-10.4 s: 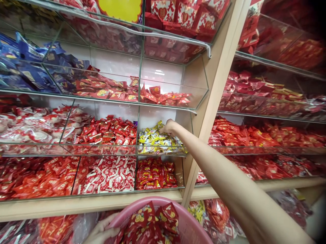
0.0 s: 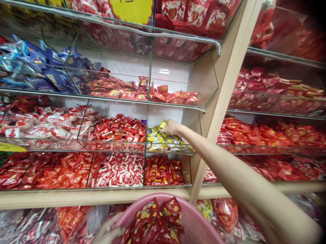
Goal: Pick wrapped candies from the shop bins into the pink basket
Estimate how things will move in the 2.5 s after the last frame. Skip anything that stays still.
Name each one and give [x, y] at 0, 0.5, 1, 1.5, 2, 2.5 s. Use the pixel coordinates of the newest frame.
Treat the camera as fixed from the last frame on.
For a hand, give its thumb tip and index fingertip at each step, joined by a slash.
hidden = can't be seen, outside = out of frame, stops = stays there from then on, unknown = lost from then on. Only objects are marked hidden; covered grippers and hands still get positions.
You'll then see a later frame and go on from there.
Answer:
pink plastic basket: [163, 225] outside outside outside outside outside
yellow and white wrapped candies: [163, 126] [195, 217] outside [186, 243] stops
left hand: [126, 226]/[133, 212] [130, 226]/[134, 211] [128, 228]/[131, 212] [126, 229]/[130, 215] [127, 229]/[132, 221] [127, 230]/[130, 212]
right hand: [160, 132]/[165, 130] [196, 228]/[199, 233] outside unknown

